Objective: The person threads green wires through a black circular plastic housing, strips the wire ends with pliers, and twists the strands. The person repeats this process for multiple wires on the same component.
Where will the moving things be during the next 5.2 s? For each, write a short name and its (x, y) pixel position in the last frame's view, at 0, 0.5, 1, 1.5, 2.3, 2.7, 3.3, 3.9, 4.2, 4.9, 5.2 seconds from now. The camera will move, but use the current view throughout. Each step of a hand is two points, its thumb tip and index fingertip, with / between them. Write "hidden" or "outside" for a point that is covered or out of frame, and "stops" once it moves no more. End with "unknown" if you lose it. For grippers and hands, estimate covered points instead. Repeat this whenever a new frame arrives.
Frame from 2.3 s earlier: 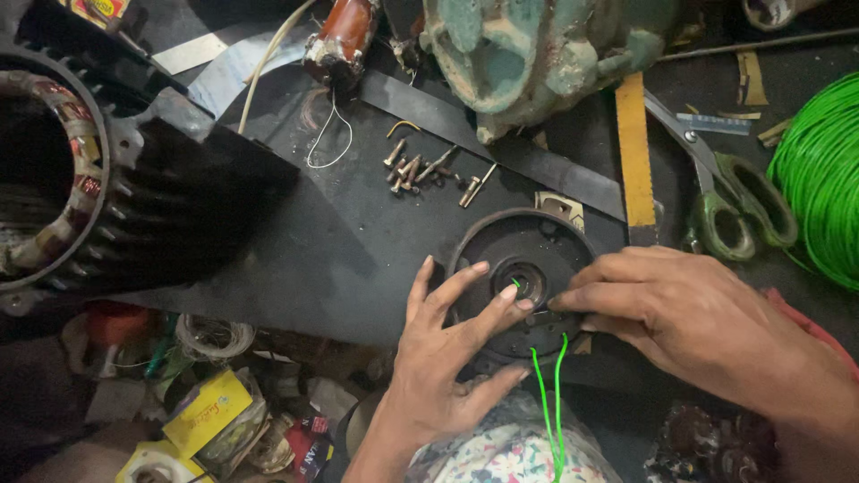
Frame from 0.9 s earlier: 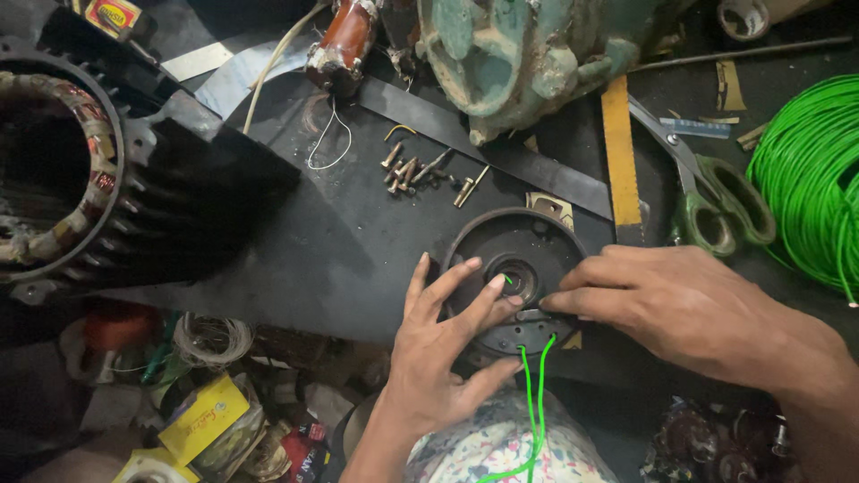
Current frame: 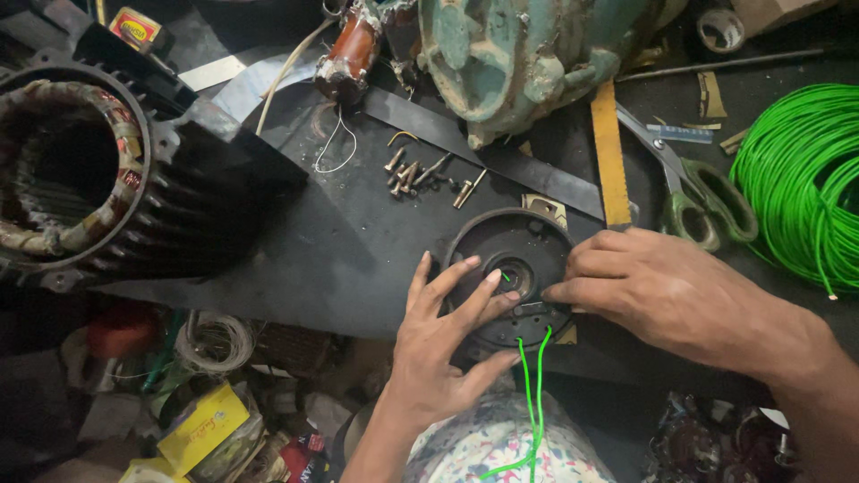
left hand: (520, 358)/(498, 273) (520, 361)/(499, 273) (521, 361)/(499, 272) (520, 361)/(500, 272) (521, 360)/(492, 269) (521, 358)/(492, 271) (520, 358)/(495, 270) (520, 355)/(492, 266) (521, 354)/(490, 265) (516, 359)/(486, 266) (515, 358)/(466, 262)
right hand: (600, 314)/(550, 286) (597, 314)/(555, 293) (597, 315)/(556, 292) (609, 320)/(567, 290) (568, 347)/(562, 331) (566, 342)/(563, 329) (561, 336)/(563, 328) (565, 334)/(566, 327) (567, 332)/(567, 325) (563, 337)/(563, 327) (564, 343)/(564, 329)

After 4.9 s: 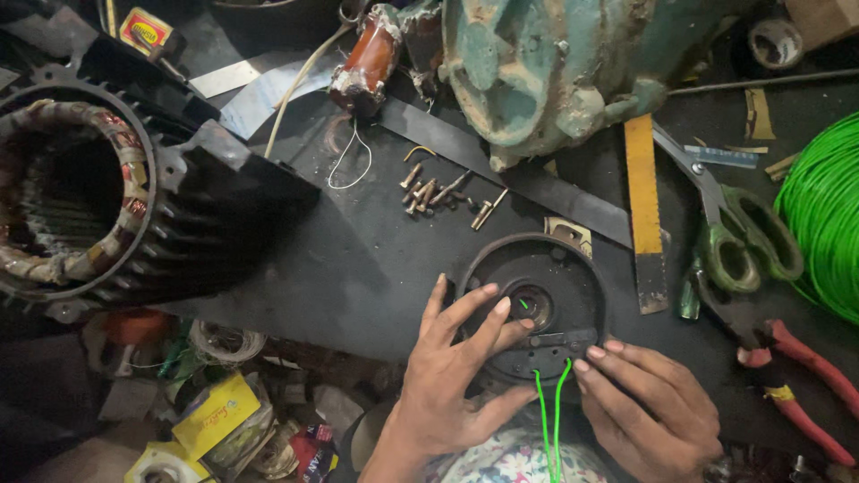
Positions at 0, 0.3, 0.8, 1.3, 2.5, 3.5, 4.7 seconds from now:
left hand: (532, 394)/(505, 300) (530, 393)/(484, 297) (502, 392)/(456, 292) (512, 387)/(474, 301) (517, 385)/(474, 301) (547, 371)/(514, 286) (534, 327)/(490, 263)
right hand: (581, 370)/(583, 363) (582, 375)/(584, 364) (587, 375)/(583, 364) (585, 374)/(580, 360) (581, 369)/(577, 363) (605, 366)/(592, 352) (619, 372)/(615, 349)

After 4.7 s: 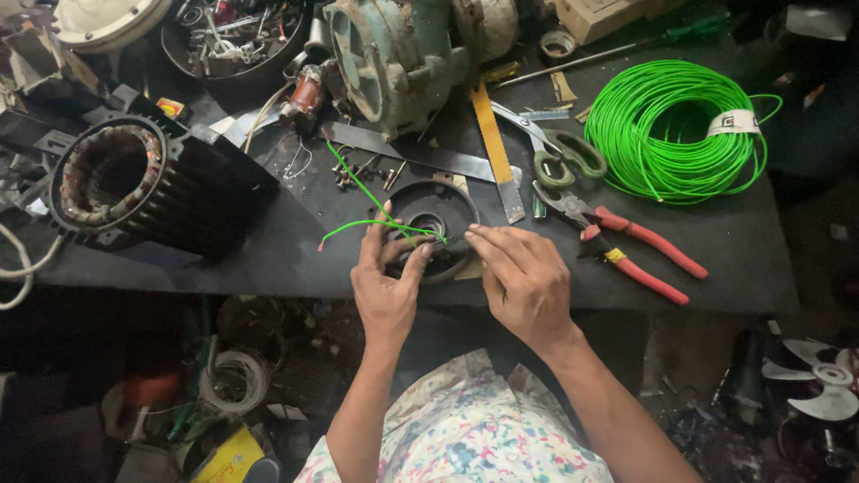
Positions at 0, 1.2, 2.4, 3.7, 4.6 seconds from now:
black plastic terminal plate with green wires: (432, 248) (434, 257) (441, 317) (460, 322) (462, 322)
left hand: (430, 245)/(387, 200) (422, 259)/(403, 214) (412, 277)/(455, 244) (439, 283)/(469, 254) (443, 291)/(458, 254)
right hand: (490, 260)/(472, 234) (454, 263)/(455, 208) (460, 315)/(439, 274) (493, 318)/(460, 283) (482, 321)/(460, 287)

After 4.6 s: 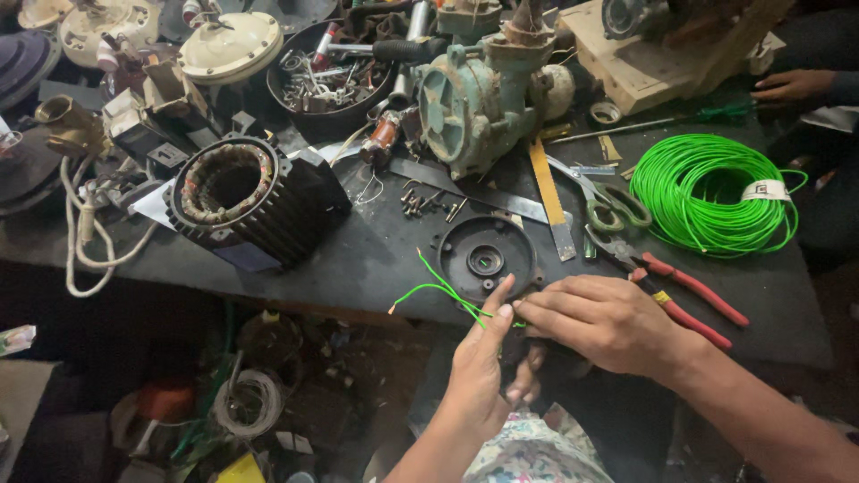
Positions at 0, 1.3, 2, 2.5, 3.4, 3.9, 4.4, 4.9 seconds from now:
black plastic terminal plate with green wires: (515, 338) (481, 327) (483, 316) (496, 303) (497, 300) (497, 302) (508, 308) (542, 368)
red-handled pliers: (642, 267) (674, 288) (564, 401) (550, 393) (542, 393) (536, 396) (594, 406) (587, 315)
left hand: (499, 309)/(510, 279) (458, 293)/(502, 284) (464, 289)/(500, 270) (470, 282)/(516, 286) (485, 283)/(530, 280) (486, 284)/(531, 282) (483, 286)/(533, 270) (531, 370)/(532, 273)
right hand: (538, 337)/(521, 303) (704, 309)/(681, 293) (618, 466)/(576, 416) (622, 475)/(546, 409) (613, 481)/(581, 443) (599, 480)/(576, 447) (643, 466)/(586, 413) (581, 370)/(575, 324)

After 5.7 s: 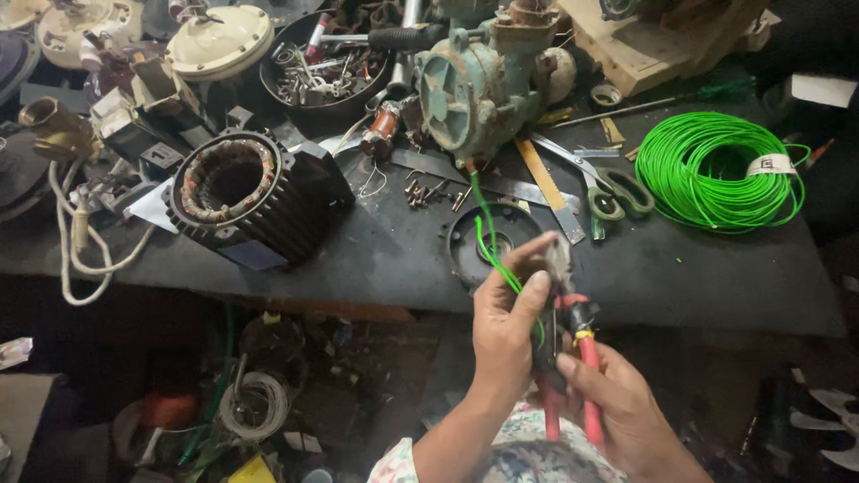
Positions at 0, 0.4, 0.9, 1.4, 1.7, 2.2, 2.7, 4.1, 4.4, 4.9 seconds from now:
black plastic terminal plate with green wires: (546, 342) (535, 305) (490, 319) (500, 348) (505, 355) (509, 358) (514, 348) (538, 331) (541, 336) (572, 331)
red-handled pliers: (569, 306) (586, 291) (610, 401) (582, 415) (581, 408) (581, 406) (581, 388) (647, 237) stops
left hand: (543, 274)/(551, 239) (513, 283)/(535, 251) (487, 296)/(512, 266) (510, 319)/(548, 292) (516, 330)/(558, 305) (528, 334)/(564, 315) (523, 312)/(560, 298) (518, 290)/(561, 281) (521, 292)/(564, 280) (559, 311)/(588, 299)
right hand: (572, 365)/(547, 358) (561, 346)/(556, 334) (663, 447)/(625, 409) (680, 476)/(621, 429) (697, 468)/(623, 423) (679, 465)/(645, 447) (649, 457)/(644, 411) (540, 369)/(534, 350) (550, 373)/(544, 350) (616, 316)/(606, 300)

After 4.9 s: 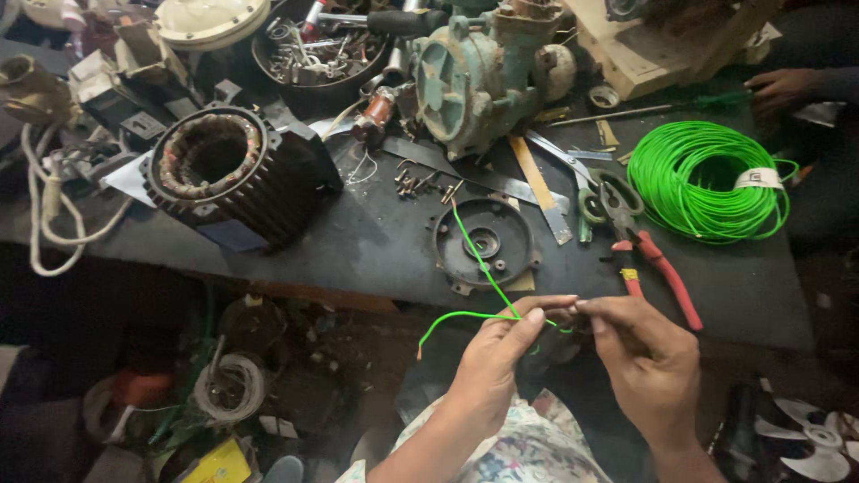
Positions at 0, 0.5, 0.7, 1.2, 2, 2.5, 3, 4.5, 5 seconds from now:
left hand: (541, 312)/(571, 301) (529, 309)/(557, 297) (535, 312)/(557, 294) (542, 314)/(556, 295) (535, 313)/(544, 287) (536, 316)/(550, 285) (533, 320)/(525, 272) (535, 321)/(538, 272) (552, 324)/(532, 266)
right hand: (597, 320)/(589, 304) (570, 345)/(569, 311) (569, 341)/(567, 311) (566, 342)/(560, 311) (555, 337)/(553, 309) (562, 334)/(562, 310) (557, 329)/(560, 311) (563, 341)/(561, 324) (574, 343)/(564, 314)

